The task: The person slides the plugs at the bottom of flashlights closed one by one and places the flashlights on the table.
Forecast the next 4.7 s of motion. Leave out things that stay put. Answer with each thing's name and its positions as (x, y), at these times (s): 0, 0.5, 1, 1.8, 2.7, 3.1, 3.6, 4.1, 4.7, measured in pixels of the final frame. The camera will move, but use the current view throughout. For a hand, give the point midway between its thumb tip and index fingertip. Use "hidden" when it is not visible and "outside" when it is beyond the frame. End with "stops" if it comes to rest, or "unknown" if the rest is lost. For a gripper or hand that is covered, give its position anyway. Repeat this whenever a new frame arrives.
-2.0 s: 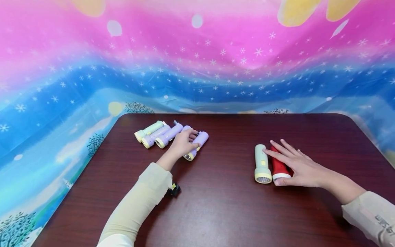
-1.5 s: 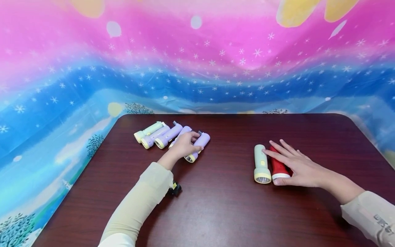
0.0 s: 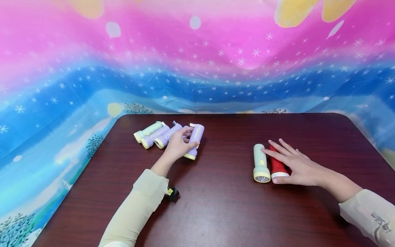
purple flashlight with yellow rim: (194, 141) (193, 140) (196, 139) (203, 137) (211, 137) (213, 136) (217, 136) (218, 137) (223, 138)
left hand: (198, 136) (197, 134) (199, 132) (206, 130) (214, 131) (215, 130) (219, 130) (221, 130) (225, 131)

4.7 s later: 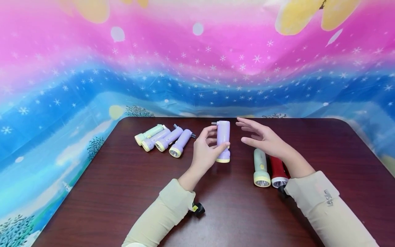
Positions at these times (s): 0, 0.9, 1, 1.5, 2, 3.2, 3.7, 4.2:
purple flashlight with yellow rim: (223, 141) (228, 143) (228, 143) (229, 143) stops
left hand: (226, 135) (231, 136) stops
right hand: (242, 128) (231, 128) (230, 128) (229, 130) (230, 130) (232, 132) stops

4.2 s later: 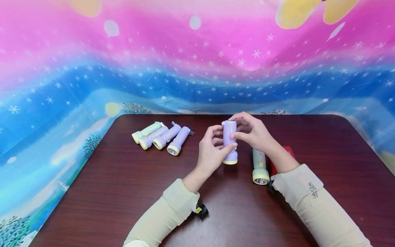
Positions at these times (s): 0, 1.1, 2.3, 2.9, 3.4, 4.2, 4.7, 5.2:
purple flashlight with yellow rim: (230, 142) (231, 140) (229, 140) (221, 141) (220, 145) (226, 151) (231, 154) (239, 158)
left hand: (232, 135) (234, 137) (231, 137) (223, 138) (222, 141) (227, 147) (233, 150) (241, 154)
right hand: (232, 128) (236, 127) (242, 124) (260, 126) (271, 140) (274, 158) (271, 163) (270, 165)

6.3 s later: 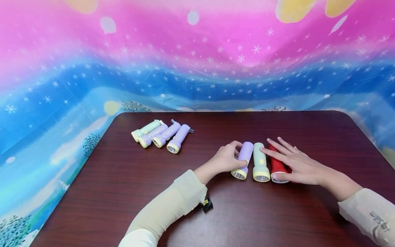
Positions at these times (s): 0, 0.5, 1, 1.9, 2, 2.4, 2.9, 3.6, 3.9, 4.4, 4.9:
left hand: (247, 155) (244, 154) (244, 153) (239, 152) (236, 150) (219, 142) (195, 131) (180, 129) (181, 130) (182, 131) (185, 132)

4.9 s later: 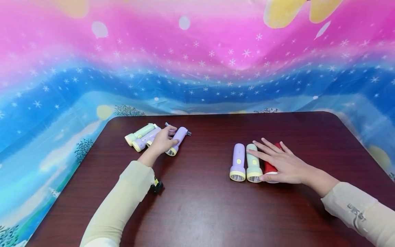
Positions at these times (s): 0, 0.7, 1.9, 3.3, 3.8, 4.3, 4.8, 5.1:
purple flashlight with yellow rim: (177, 141) (179, 143) (176, 143) (188, 144) (193, 144) (197, 143) (201, 141) (203, 141)
left hand: (179, 135) (182, 136) (178, 136) (189, 137) (194, 137) (198, 135) (203, 134) (205, 133)

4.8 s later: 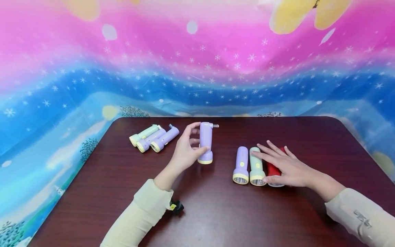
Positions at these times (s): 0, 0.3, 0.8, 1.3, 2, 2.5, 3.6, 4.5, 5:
purple flashlight with yellow rim: (206, 143) (208, 143) (213, 143) (218, 143) (220, 143) (222, 144) stops
left hand: (207, 135) (210, 135) (214, 135) (219, 135) (221, 136) (223, 136) (224, 136) stops
right hand: (260, 166) (261, 161) (258, 149) (247, 141) (233, 131) (227, 131) (228, 132) (226, 135) (225, 135)

